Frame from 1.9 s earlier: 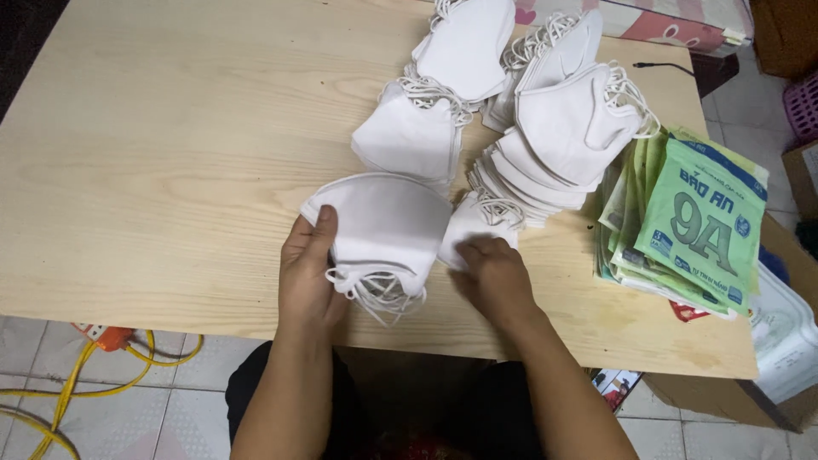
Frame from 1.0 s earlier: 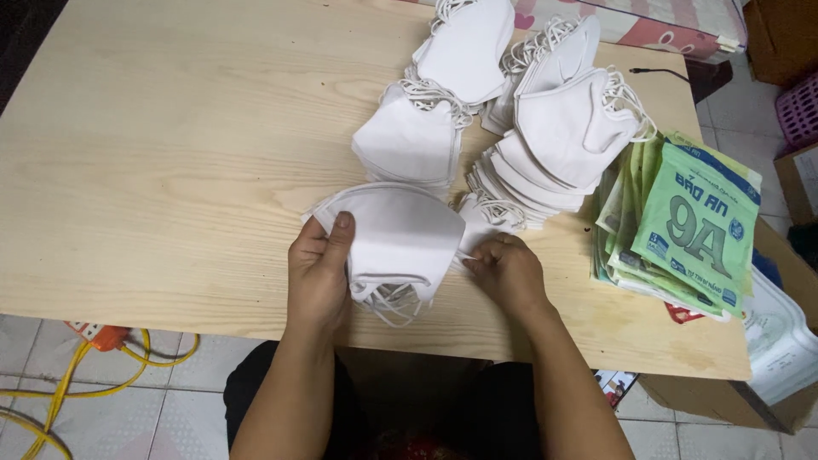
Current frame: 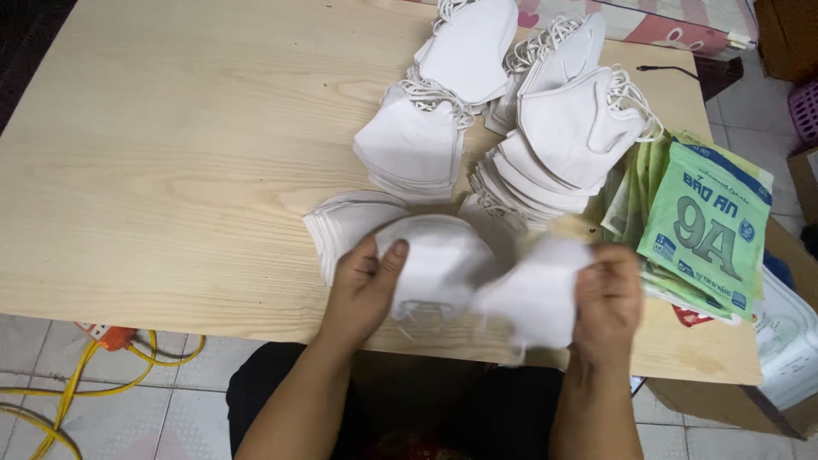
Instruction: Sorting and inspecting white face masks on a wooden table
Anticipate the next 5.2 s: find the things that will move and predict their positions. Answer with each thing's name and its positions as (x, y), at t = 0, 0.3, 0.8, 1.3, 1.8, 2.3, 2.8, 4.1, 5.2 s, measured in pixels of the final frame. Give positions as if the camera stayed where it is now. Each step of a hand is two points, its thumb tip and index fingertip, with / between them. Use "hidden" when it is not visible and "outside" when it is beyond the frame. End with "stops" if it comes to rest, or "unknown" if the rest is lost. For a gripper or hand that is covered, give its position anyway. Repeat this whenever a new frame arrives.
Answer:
stack of white face masks: (435, 264) (440, 279) (451, 280) (369, 231) (406, 245) (434, 265) (445, 283) (402, 247) (435, 272)
white face mask: (534, 294) (466, 292) (459, 283) hidden hidden hidden hidden hidden hidden
white face mask: hidden (487, 223) (487, 223) (472, 231) (491, 237) (470, 303) (454, 304) hidden hidden
white face mask: hidden hidden hidden hidden hidden (485, 228) (485, 228) (509, 223) (446, 278)
left hand: (399, 240)/(412, 230) (422, 260)/(438, 251) (431, 267)/(437, 259) (322, 207)/(326, 197) (364, 222)/(368, 213) (409, 250)/(424, 236) (435, 275)/(441, 256) (363, 226)/(365, 216) (414, 274)/(416, 250)
right hand: (592, 271)/(598, 259) (506, 266)/(501, 264) (515, 243)/(506, 245) (471, 269)/(463, 251) (518, 234)/(516, 233) (504, 286)/(500, 283) (478, 272)/(472, 267) (552, 240)/(549, 231) (506, 251)/(497, 249)

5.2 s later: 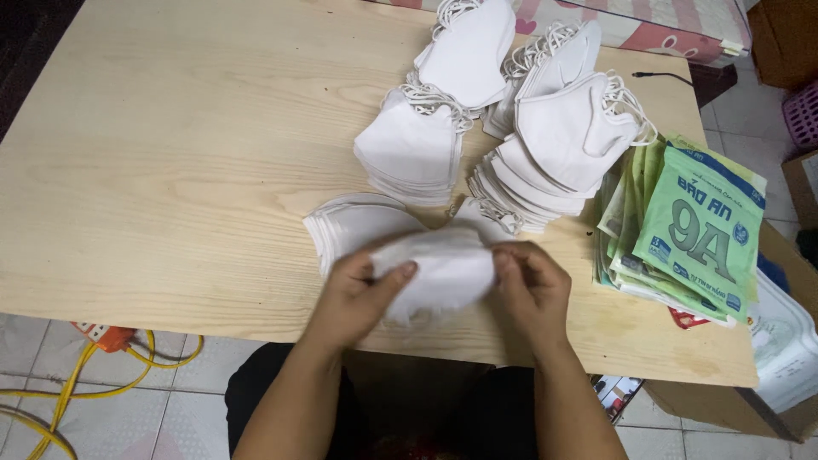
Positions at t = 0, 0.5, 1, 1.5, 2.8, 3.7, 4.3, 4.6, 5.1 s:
stack of white face masks: (435, 272) (374, 234) (386, 238) (408, 254) (468, 336) (493, 325) (477, 317) (469, 286) (434, 275)
white face mask: (483, 222) (483, 222) (474, 239) (549, 255) hidden hidden hidden hidden hidden
left hand: (414, 274)/(415, 250) (329, 211)/(337, 192) (338, 210)/(342, 198) (374, 229)/(372, 214) (459, 311)/(432, 251) (471, 319)/(469, 272) (463, 313)/(459, 281) (467, 288)/(471, 252) (394, 225)/(415, 234)
right hand: (505, 252)/(496, 250) (473, 271)/(468, 261) (466, 272)/(466, 266) (611, 262)/(619, 254) (514, 392)/(491, 343) (493, 335)/(499, 306) (553, 302)/(555, 264) (485, 291)/(482, 258) (438, 299)/(451, 278)

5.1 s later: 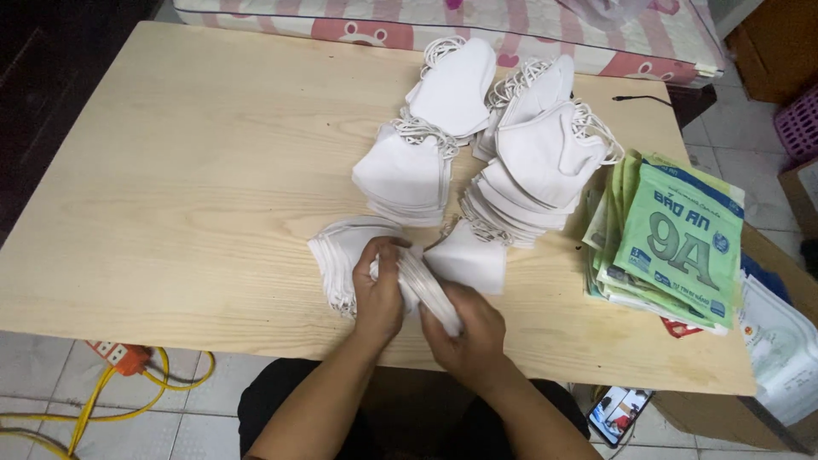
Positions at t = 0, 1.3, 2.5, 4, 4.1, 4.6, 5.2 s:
stack of white face masks: (422, 286) (427, 300) (429, 302) (431, 299) stops
left hand: (386, 242)/(406, 250) (396, 233)/(408, 257) stops
right hand: (425, 308)/(436, 288) (468, 297)/(466, 270) (448, 316)/(449, 287) (446, 312)/(451, 278) (449, 304)/(457, 268) (435, 327)/(446, 287) (436, 322)/(448, 281)

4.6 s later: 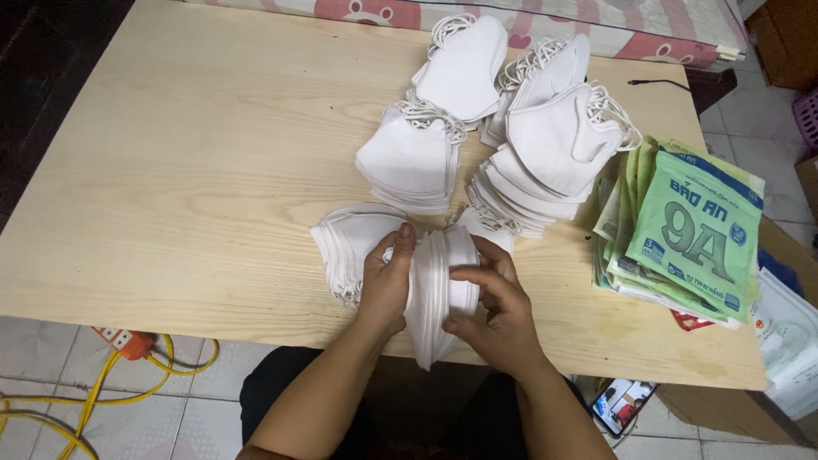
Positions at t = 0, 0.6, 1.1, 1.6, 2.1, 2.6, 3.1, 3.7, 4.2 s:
stack of white face masks: (441, 290) (443, 289) (444, 291) (445, 292) (444, 293) (497, 302) (470, 313) (436, 300) (324, 288)
green 9A mask packaging bag: (698, 234) (698, 234) (698, 234) (698, 234) (698, 234) (698, 234) (698, 234) (719, 232) (667, 257)
left hand: (409, 218)/(418, 250) (408, 219)/(416, 249) (411, 224)/(417, 252) (413, 226)/(418, 254) (411, 220)/(419, 249) (450, 281)/(429, 232) (464, 337)/(469, 319) (437, 332)/(433, 303) (340, 319)/(307, 284)
right hand: (442, 318)/(455, 278) (444, 313)/(457, 272) (461, 301)/(458, 268) (459, 300)/(457, 272) (450, 310)/(469, 245) (520, 309)/(550, 266) (558, 333)/(567, 314) (701, 292)/(694, 267) (655, 324)/(653, 286)

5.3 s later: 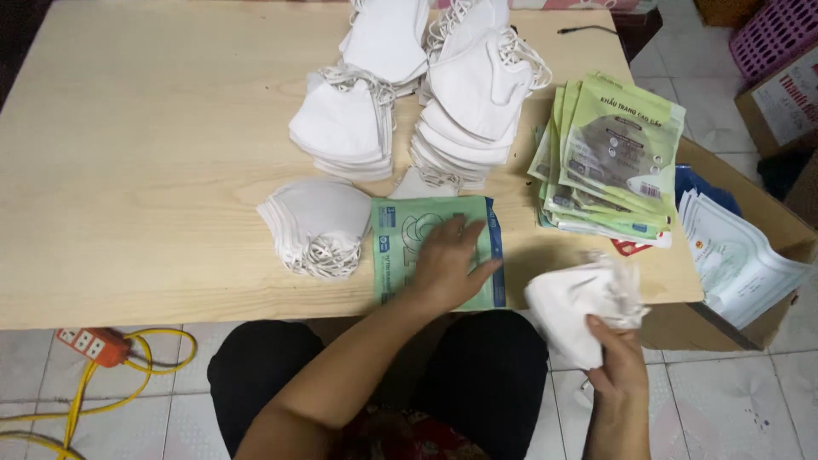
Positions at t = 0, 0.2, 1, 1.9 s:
stack of white face masks: (583, 307) (605, 309) (521, 300) (519, 312)
green 9A mask packaging bag: (436, 253) (439, 257) (453, 261) (488, 253)
left hand: (498, 263)/(482, 221) (532, 266)/(489, 203) (475, 295)/(467, 301) (499, 292)/(499, 289)
right hand: (589, 318)/(591, 300) (605, 319)/(612, 293) (533, 313)/(538, 300) (513, 319)/(509, 311)

